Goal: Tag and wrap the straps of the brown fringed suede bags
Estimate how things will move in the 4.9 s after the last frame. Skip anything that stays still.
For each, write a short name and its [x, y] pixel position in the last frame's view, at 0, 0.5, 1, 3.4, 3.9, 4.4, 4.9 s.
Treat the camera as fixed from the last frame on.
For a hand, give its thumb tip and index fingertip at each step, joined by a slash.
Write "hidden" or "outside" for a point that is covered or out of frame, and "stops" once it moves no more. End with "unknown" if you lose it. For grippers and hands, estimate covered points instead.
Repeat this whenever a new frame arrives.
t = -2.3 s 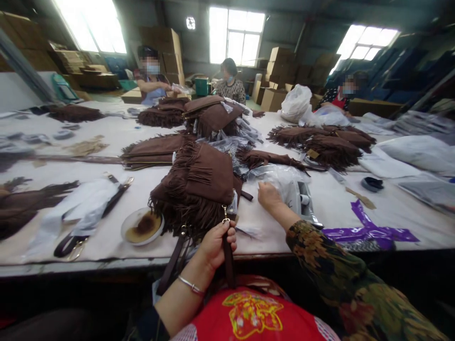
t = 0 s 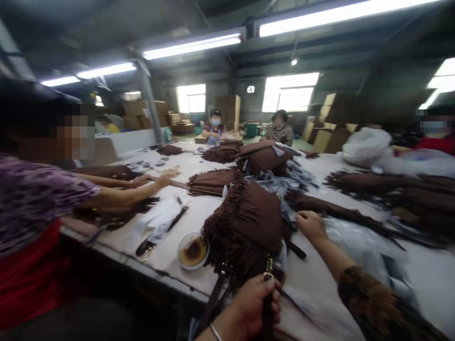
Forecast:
clear plastic sleeve: hidden [303, 277] [300, 277] [283, 321] [299, 308] [317, 320] outside
small plastic dish with brown sponge: [193, 250] [193, 250] [193, 250] [262, 258] [338, 277] [348, 288] [348, 288]
left hand: [276, 283]/[278, 287] [284, 280]/[281, 276] [304, 296]/[292, 281] [286, 296]/[282, 298] [294, 302]/[286, 300] [308, 306]/[297, 303] [289, 297]/[293, 303]
right hand: [300, 217]/[297, 219] [319, 276]/[316, 278] [290, 265]/[286, 263] [277, 293]/[276, 296] [331, 296]/[336, 287] [325, 299]/[329, 321] outside

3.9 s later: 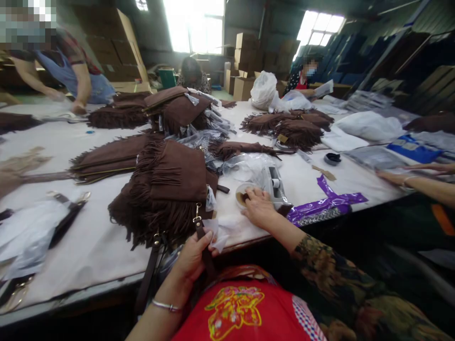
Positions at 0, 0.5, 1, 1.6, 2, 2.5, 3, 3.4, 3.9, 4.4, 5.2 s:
clear plastic sleeve: [219, 234] [230, 233] [247, 261] [237, 257] [238, 256] [238, 255] [238, 259] [244, 269] [243, 264] [228, 247] [204, 251]
left hand: [213, 233]/[211, 234] [223, 229]/[218, 231] [204, 235]/[211, 235] [210, 230]/[209, 224] [213, 229]/[212, 223] [213, 234]/[213, 231] [221, 235]/[219, 233] [205, 219]/[215, 223] [207, 205]/[206, 208] [204, 207]/[206, 211] [196, 212]/[196, 212]
right hand: [242, 210]/[245, 203] [232, 218]/[238, 228] [250, 257]/[260, 261] [233, 251]/[235, 257] [234, 251]/[237, 257] [232, 251]/[234, 257] [229, 253]/[232, 254] [233, 255]/[239, 262] [227, 249]/[236, 253] [202, 209]/[209, 215] [200, 204]/[204, 211]

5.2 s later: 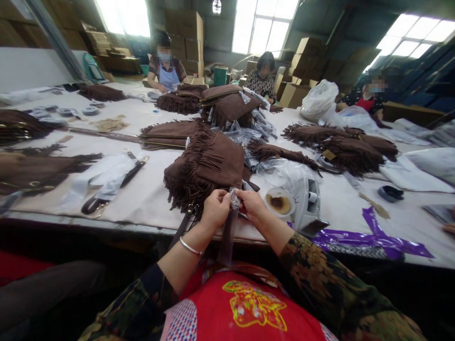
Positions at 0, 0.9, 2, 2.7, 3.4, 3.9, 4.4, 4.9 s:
clear plastic sleeve: [229, 230] [226, 237] [224, 240] [228, 240] [224, 241] [221, 248] [220, 250] [224, 245]
left hand: [231, 195]/[230, 195] [237, 202]/[238, 209] [241, 206]/[238, 212] [241, 205]/[241, 210] [238, 208]/[235, 215] [236, 211]/[235, 218] [237, 213]/[236, 221] [239, 209]/[235, 217]
right hand: [235, 189]/[236, 197] [233, 189]/[238, 199] [235, 189]/[241, 197] [235, 190]/[240, 199] [242, 190]/[243, 197] [235, 208]/[234, 210] [235, 209]/[234, 214] [239, 212]/[236, 212]

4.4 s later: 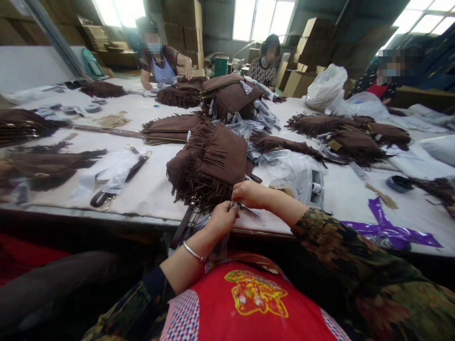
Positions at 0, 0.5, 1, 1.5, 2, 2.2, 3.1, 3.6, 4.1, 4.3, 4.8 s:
clear plastic sleeve: [223, 240] [229, 235] [229, 232] [230, 233] [223, 241] [232, 202] [234, 203] [232, 239] [235, 240] [238, 244] [254, 239]
piece of clear tape: hidden hidden hidden [324, 224] [265, 219] [236, 204] [236, 207] [237, 210] [239, 210] [241, 209] hidden
left hand: [239, 204]/[239, 213] [241, 201]/[237, 209] [240, 202]/[239, 206] [240, 202]/[240, 206] [235, 204]/[236, 214] [234, 206]/[236, 214] [233, 208]/[234, 213] [239, 207]/[240, 209] [242, 207]/[245, 205] [247, 212]/[248, 204] [245, 210]/[244, 213]
right hand: [237, 201]/[236, 205] [241, 204]/[238, 204] [330, 200]/[326, 203] [327, 218]/[327, 223] [269, 222]/[270, 229] [237, 204]/[241, 212] [239, 208]/[237, 210] [240, 210]/[238, 209] [243, 206]/[244, 213] [242, 207]/[244, 215] [245, 211]/[248, 216]

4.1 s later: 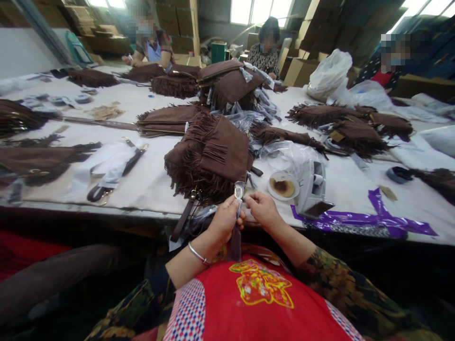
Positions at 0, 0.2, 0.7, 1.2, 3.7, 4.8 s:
brown fringed suede bag: [218, 151] [218, 151] [218, 151] [218, 151] [215, 162] [226, 149]
clear plastic sleeve: [235, 232] [239, 236] [256, 231] [240, 197] [195, 210] [221, 206]
left hand: [242, 199]/[245, 197] [247, 204]/[248, 196] [245, 203]/[244, 206] [241, 203]/[244, 208] [177, 200]/[182, 204] [222, 150]/[234, 138]
right hand: [243, 198]/[245, 205] [243, 199]/[245, 207] [245, 203]/[249, 208] [245, 207]/[246, 211] [228, 203]/[224, 193] [247, 198]/[241, 198]

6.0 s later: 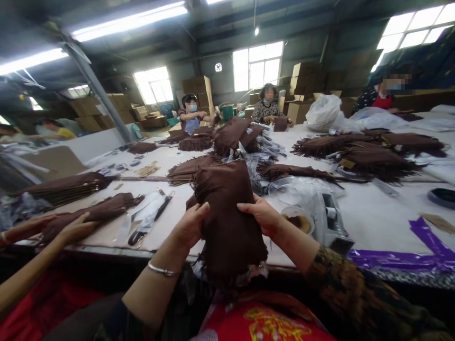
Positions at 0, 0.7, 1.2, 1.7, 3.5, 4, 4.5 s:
brown fringed suede bag: [227, 213] [205, 206] [199, 203] [330, 105] [351, 159] stops
brown fringed suede bag: [293, 171] [293, 171] [293, 171] [293, 171] [279, 121] [254, 170] [217, 181]
clear plastic sleeve: hidden [255, 233] [353, 208] outside [349, 152] stops
left hand: [212, 206]/[217, 200] [180, 191]/[187, 189] [194, 180]/[198, 179] [372, 75]/[358, 86] [266, 111]/[270, 107] [225, 144]/[232, 138] [194, 175]/[197, 171]
right hand: [239, 209]/[237, 197] [250, 208]/[230, 224] [258, 241]/[253, 251] [271, 239]/[260, 238] [273, 228]/[266, 230] [258, 228]/[259, 220] [244, 222]/[246, 221]

